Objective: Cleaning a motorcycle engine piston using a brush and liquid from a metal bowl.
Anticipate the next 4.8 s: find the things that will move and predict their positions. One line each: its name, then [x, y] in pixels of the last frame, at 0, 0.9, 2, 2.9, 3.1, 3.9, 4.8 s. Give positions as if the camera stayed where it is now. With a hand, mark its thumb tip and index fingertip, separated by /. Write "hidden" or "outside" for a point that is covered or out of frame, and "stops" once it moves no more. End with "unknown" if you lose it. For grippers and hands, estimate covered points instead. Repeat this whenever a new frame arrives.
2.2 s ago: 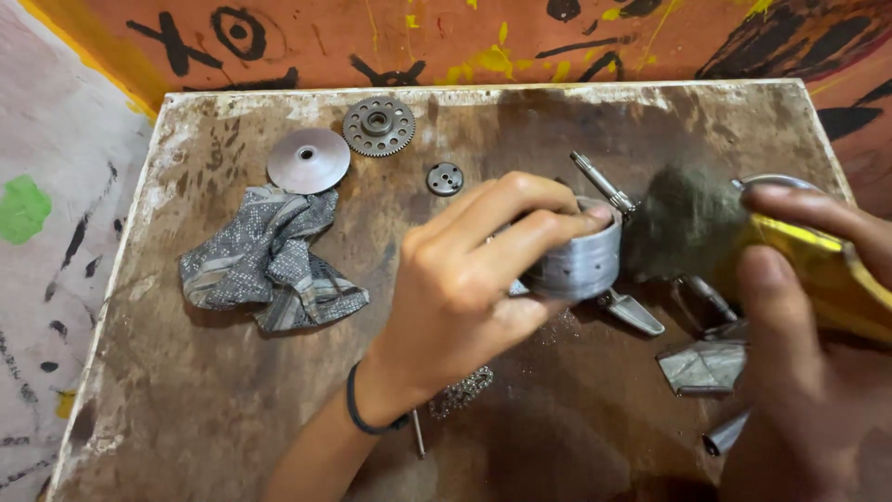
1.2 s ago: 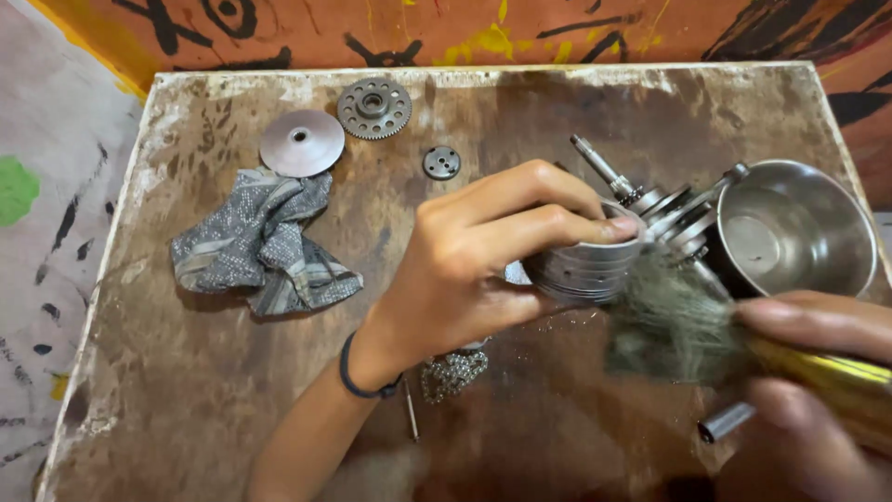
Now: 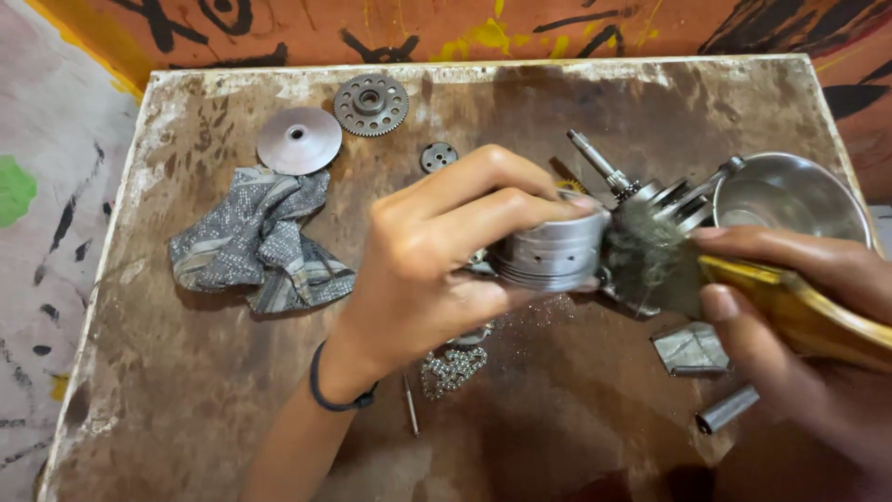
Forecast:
silver engine piston: [552, 247] [550, 232] [570, 272] [592, 276] [578, 264] [586, 247] [594, 257]
yellow-handled brush with frayed bristles: [739, 286] [753, 260] [752, 277] [800, 316] [734, 322] [772, 281] [791, 305]
left hand: [522, 268]/[579, 205] [508, 257]/[566, 191] [525, 282]/[581, 230] [580, 296]/[623, 240] [547, 268]/[597, 234] [548, 270]/[608, 209] [547, 281]/[613, 220]
right hand: [721, 292]/[729, 232] [703, 296]/[724, 248] [730, 287]/[741, 239] [789, 342]/[801, 276] [731, 319]/[734, 265] [739, 290]/[744, 242] [749, 320]/[778, 257]

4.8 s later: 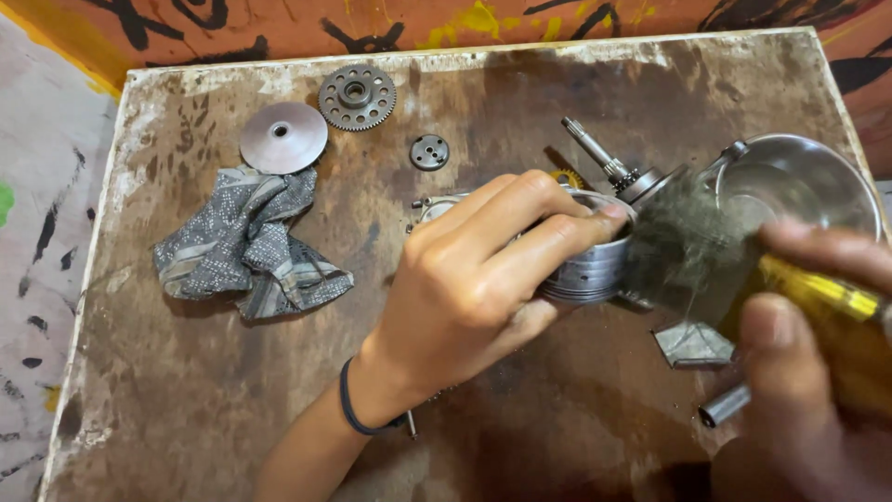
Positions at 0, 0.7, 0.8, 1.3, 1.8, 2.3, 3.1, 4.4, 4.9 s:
silver engine piston: [588, 255] [584, 237] [574, 248] [598, 258] [600, 274] [575, 242] [567, 222] [575, 230] [574, 235]
yellow-handled brush with frayed bristles: [797, 300] [695, 362] [752, 308] [687, 381] [805, 286] [786, 353] [746, 341] [821, 248] [798, 236]
left hand: [541, 280]/[607, 217] [531, 258]/[589, 212] [537, 258]/[596, 208] [543, 255]/[596, 224] [568, 292]/[620, 229] [529, 286]/[555, 222] [528, 258]/[535, 228] [548, 268]/[546, 235] [542, 278]/[547, 230]
right hand: [753, 317]/[783, 250] [695, 328]/[719, 258] [692, 331]/[713, 260] [680, 365]/[682, 291] [785, 285]/[792, 226] [697, 384]/[744, 312] [714, 313]/[754, 262] [765, 276]/[806, 214] [729, 241]/[773, 183]

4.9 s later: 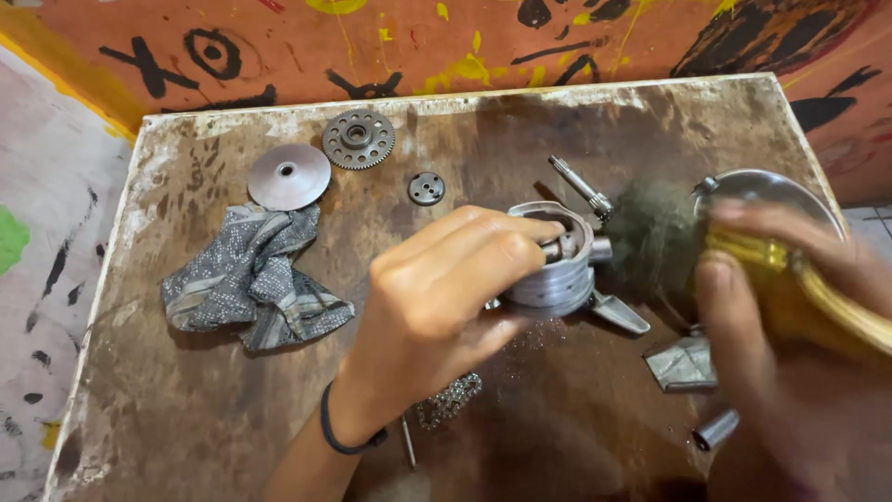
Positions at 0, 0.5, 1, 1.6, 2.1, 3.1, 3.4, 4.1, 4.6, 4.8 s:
silver engine piston: [552, 265] [544, 298] [539, 255] [567, 274] [555, 262] [527, 260] [540, 270] [527, 271] [535, 284] [535, 294]
yellow-handled brush with frayed bristles: [750, 262] [799, 324] [729, 276] [778, 298] [724, 341] [660, 339] [651, 354] [653, 334] [676, 379] [699, 338]
left hand: [526, 305]/[527, 262] [547, 331]/[523, 280] [515, 286]/[553, 231] [556, 310]/[578, 255] [529, 291]/[564, 241] [495, 238]/[530, 196] [516, 246]/[544, 209] [501, 266]/[523, 212] [486, 290]/[536, 215] [520, 286]/[532, 224]
right hand: [692, 267]/[724, 216] [766, 328]/[775, 275] [680, 290]/[705, 237] [753, 326]/[781, 289] [680, 354]/[696, 291] [656, 431]/[611, 347] [649, 438]/[608, 346] [644, 383]/[612, 330] [666, 417]/[652, 364] [668, 344]/[683, 287]

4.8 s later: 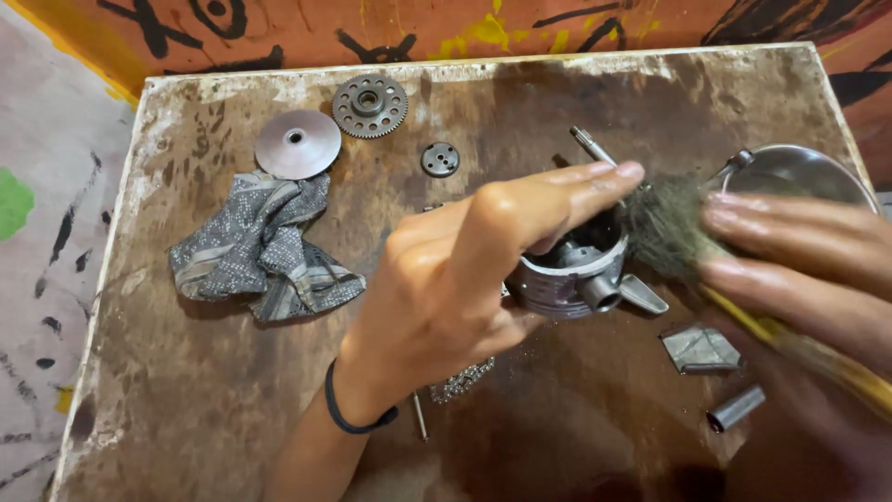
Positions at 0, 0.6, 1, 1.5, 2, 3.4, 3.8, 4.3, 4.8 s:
silver engine piston: [571, 265] [570, 234] [567, 220] [577, 241] [594, 275] [617, 321] [572, 243] [578, 246] [585, 284]
yellow-handled brush with frayed bristles: [746, 318] [759, 360] [732, 309] [739, 347] [825, 330] [829, 355] [755, 269] [737, 266] [760, 266]
left hand: [551, 257]/[576, 185] [561, 237]/[566, 202] [543, 243]/[571, 200] [536, 253]/[571, 226] [586, 292]/[602, 259] [618, 341]/[621, 309] [547, 283]/[564, 230] [538, 283]/[575, 229] [558, 318]/[603, 259]
right hand: [706, 324]/[734, 262] [693, 385]/[696, 319] [681, 304]/[709, 240] [726, 325]/[743, 269] [803, 327]/[798, 279] [849, 330]/[826, 279] [749, 269]/[733, 225] [720, 276]/[709, 238] [747, 285]/[720, 247]

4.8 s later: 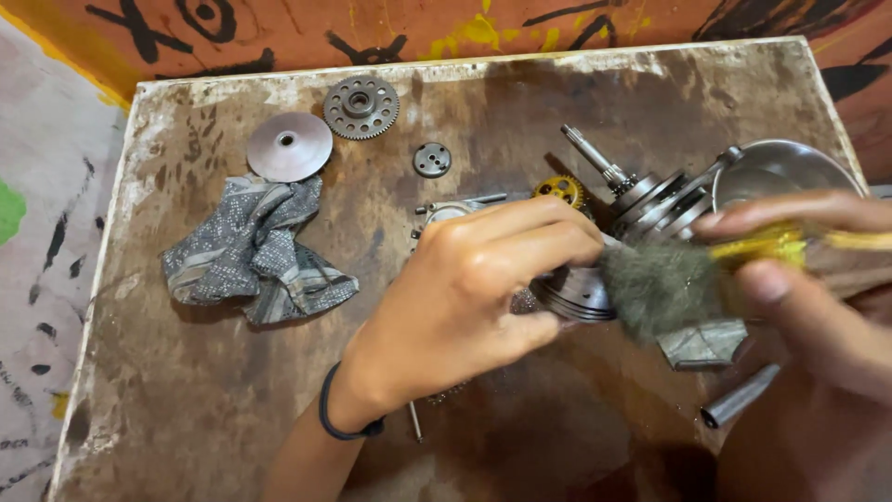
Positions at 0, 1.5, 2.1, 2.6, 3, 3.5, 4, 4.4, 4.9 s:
silver engine piston: [577, 283] [593, 264] [599, 270] [577, 257] [567, 230] [573, 241] [558, 243] [538, 227] [553, 237]
yellow-handled brush with frayed bristles: [755, 262] [771, 296] [793, 293] [745, 295] [752, 245] [786, 294] [747, 224] [693, 312] [724, 251]
left hand: [551, 317]/[595, 258] [567, 309]/[582, 254] [589, 313]/[581, 267] [558, 292]/[582, 232] [549, 268]/[563, 200] [549, 279]/[561, 222] [536, 282]/[545, 218] [534, 266]/[546, 201] [529, 272]/[542, 225]
right hand: [742, 281]/[715, 243] [759, 308]/[745, 273] [781, 315]/[749, 270] [754, 307]/[740, 265] [764, 255]/[764, 224] [777, 280]/[752, 236] [727, 246]/[727, 188] [736, 340]/[668, 257] [774, 322]/[719, 267]

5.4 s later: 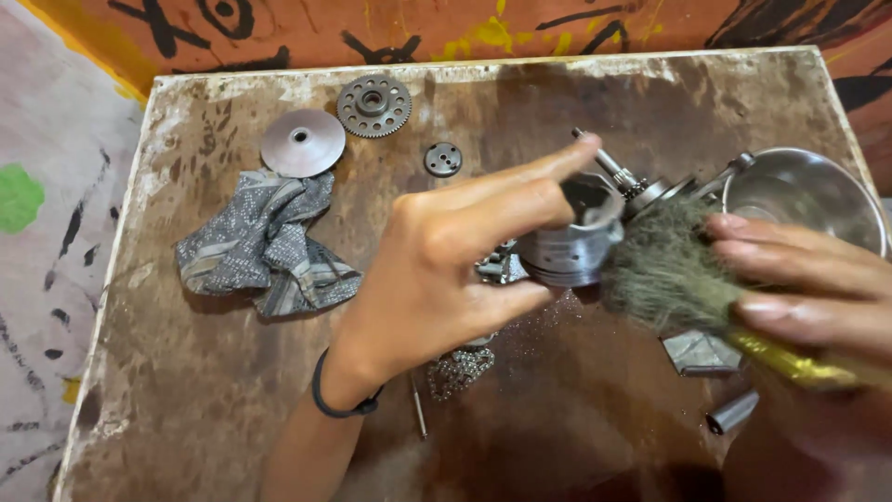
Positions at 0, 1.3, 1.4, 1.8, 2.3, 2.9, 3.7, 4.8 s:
silver engine piston: [571, 237] [577, 220] [586, 234] [583, 238] [599, 248] [612, 258] [613, 251] [621, 270]
yellow-handled brush with frayed bristles: [753, 337] [732, 288] [704, 389] [712, 318] [721, 381] [759, 323] [765, 329] [769, 321]
left hand: [538, 279]/[547, 229] [555, 272]/[578, 208] [560, 286]/[582, 215] [562, 294]/[573, 227] [560, 307]/[586, 234] [563, 273]/[590, 251] [565, 276]/[592, 248] [569, 311]/[588, 274]
right hand: [839, 337]/[752, 269] [773, 329]/[721, 297] [807, 385]/[725, 320] [755, 378]/[659, 301] [752, 319]/[738, 267] [826, 342]/[740, 288] [814, 308]/[772, 282] outside/[775, 324]

